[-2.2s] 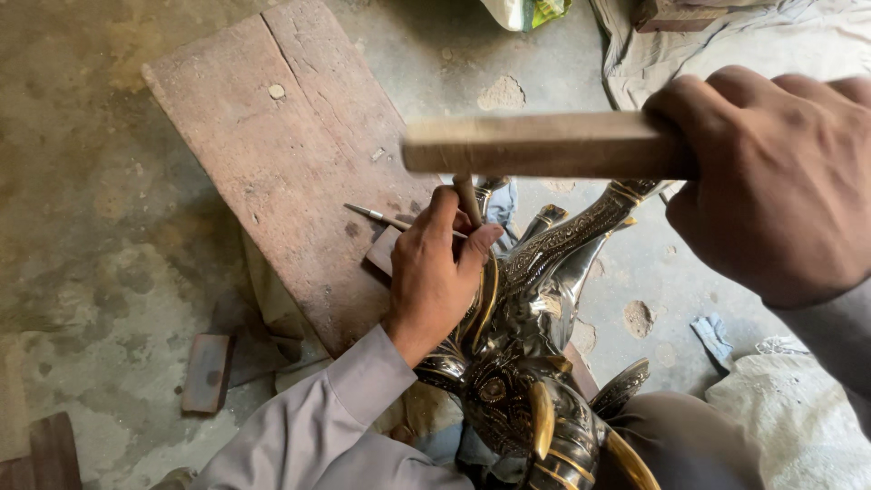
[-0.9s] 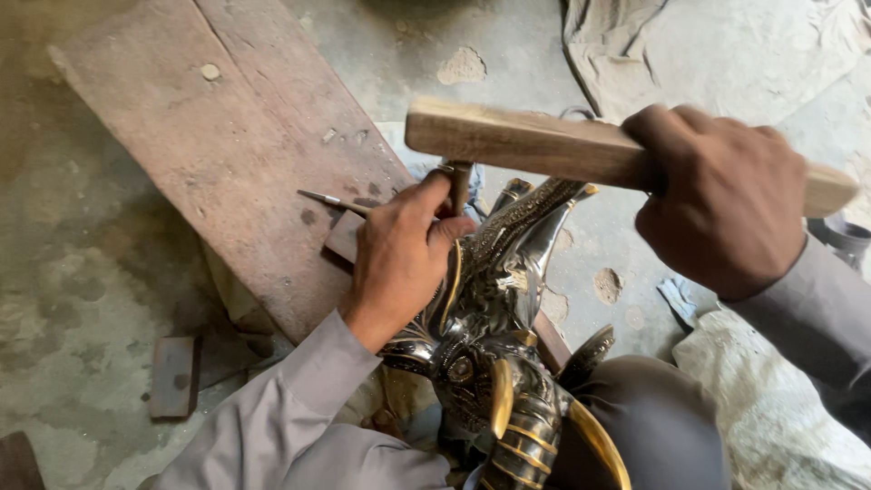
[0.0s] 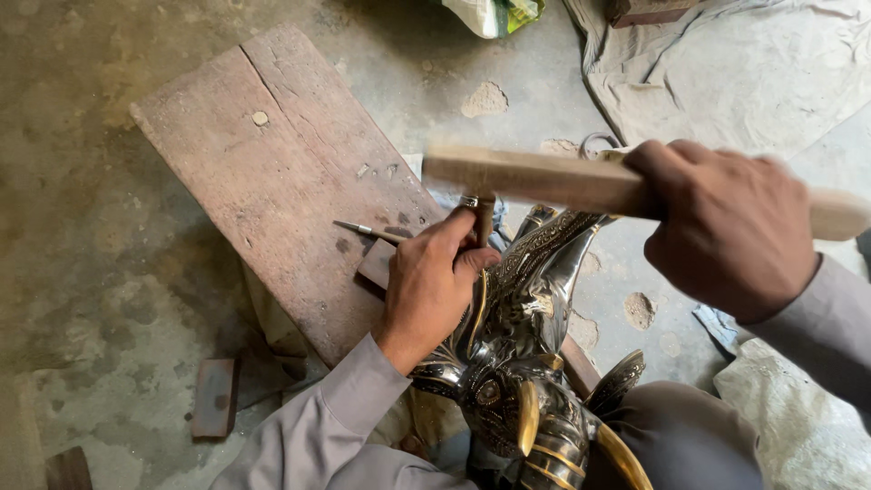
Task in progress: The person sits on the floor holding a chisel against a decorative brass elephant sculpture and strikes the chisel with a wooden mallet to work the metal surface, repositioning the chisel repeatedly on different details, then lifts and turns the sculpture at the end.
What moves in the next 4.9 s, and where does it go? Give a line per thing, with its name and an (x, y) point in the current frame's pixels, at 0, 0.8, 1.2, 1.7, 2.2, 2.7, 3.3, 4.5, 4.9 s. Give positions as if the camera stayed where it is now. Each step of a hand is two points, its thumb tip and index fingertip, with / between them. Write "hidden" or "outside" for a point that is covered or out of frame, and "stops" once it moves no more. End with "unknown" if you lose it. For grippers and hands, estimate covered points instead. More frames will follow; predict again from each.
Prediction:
wooden mallet stick: (640, 191) (605, 178) (644, 185) (615, 190) (600, 161) (612, 177) (613, 176) (648, 163) (630, 202)
thick wooden-handled chisel: (483, 229) (479, 235) (472, 235) (480, 241) (479, 239) (497, 247) (496, 249) (519, 265) (512, 265)
left hand: (503, 249)/(476, 231) (500, 257)/(478, 240) (491, 258)/(467, 252) (497, 269)/(477, 243) (497, 269)/(470, 247) (509, 276)/(487, 260) (512, 279)/(486, 266) (525, 292)/(513, 273) (520, 287)/(507, 272)
right hand: (675, 186)/(651, 169) (661, 209)/(635, 178) (660, 187)/(636, 168) (661, 212)/(626, 182) (650, 218)/(629, 168) (654, 238)/(631, 173) (659, 237)/(645, 164) (652, 251)/(646, 196) (692, 231)/(668, 191)

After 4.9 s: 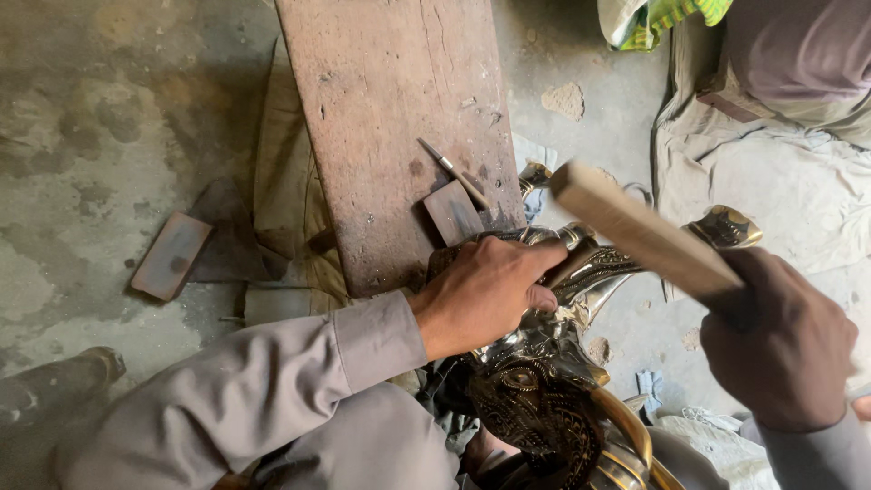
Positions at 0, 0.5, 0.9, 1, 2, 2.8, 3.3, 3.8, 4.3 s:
wooden mallet stick: (680, 261) (680, 249) (673, 282) (699, 252) (688, 241) (630, 259) (646, 311) (747, 326) (751, 334)
thick wooden-handled chisel: (562, 268) (550, 265) (555, 290) (549, 276) (525, 294) (490, 299) (487, 322) (261, 253) (272, 256)
left hand: (559, 292)/(553, 273) (550, 294)/(533, 272) (549, 304)/(541, 291) (548, 301)/(535, 283) (528, 317)/(515, 295) (509, 326)/(486, 307) (497, 350)/(483, 325) (298, 263)/(284, 253) (305, 270)/(286, 246)
right hand: (722, 312)/(723, 269) (716, 306)/(713, 256) (703, 309)/(707, 272) (709, 308)/(727, 258) (665, 309)/(677, 245) (685, 286)/(664, 258) (666, 315)/(666, 289) (671, 401)/(698, 370) (672, 390)/(700, 355)

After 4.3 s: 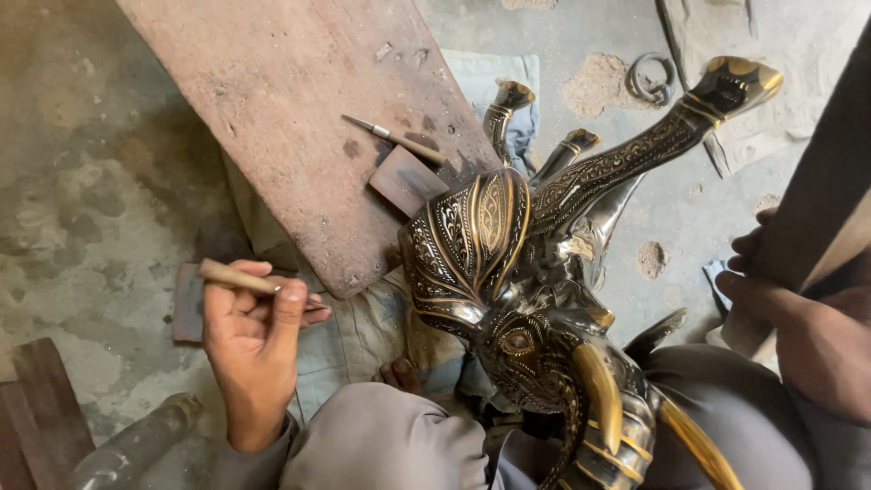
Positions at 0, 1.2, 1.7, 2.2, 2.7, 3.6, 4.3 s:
wooden mallet stick: (823, 191) (696, 214) (709, 196) (716, 188) (717, 199) (691, 192) (673, 230)
thick wooden-handled chisel: (259, 283) hidden hidden hidden (547, 227) (532, 253) (533, 266)
left hand: (295, 286)/(270, 268) (564, 230)/(555, 233) (568, 244)/(562, 233) (562, 259)/(552, 239) (558, 250)/(529, 232) (546, 284)/(518, 252) (536, 294)/(536, 257)
right hand: (734, 282)/(763, 233) (733, 266)/(729, 218) (716, 261)/(731, 220) (712, 267)/(715, 214) (731, 272)/(743, 215) (698, 256)/(700, 215) (718, 266)/(709, 220)

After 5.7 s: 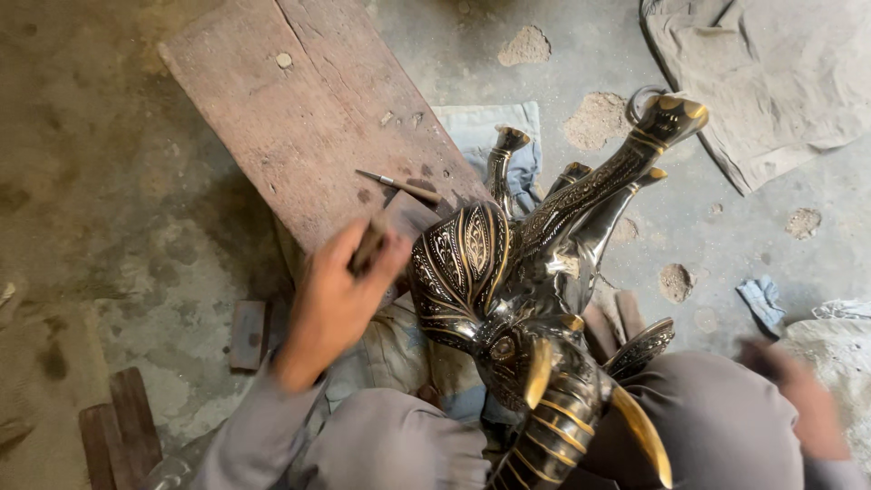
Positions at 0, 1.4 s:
thick wooden-handled chisel: (365, 250) (465, 332)
engraved brass elephant sculpture: (531, 293) (724, 225)
left hand: (404, 244)/(389, 255) (515, 341)/(480, 309)
right hand: (745, 360)/(755, 342) outside

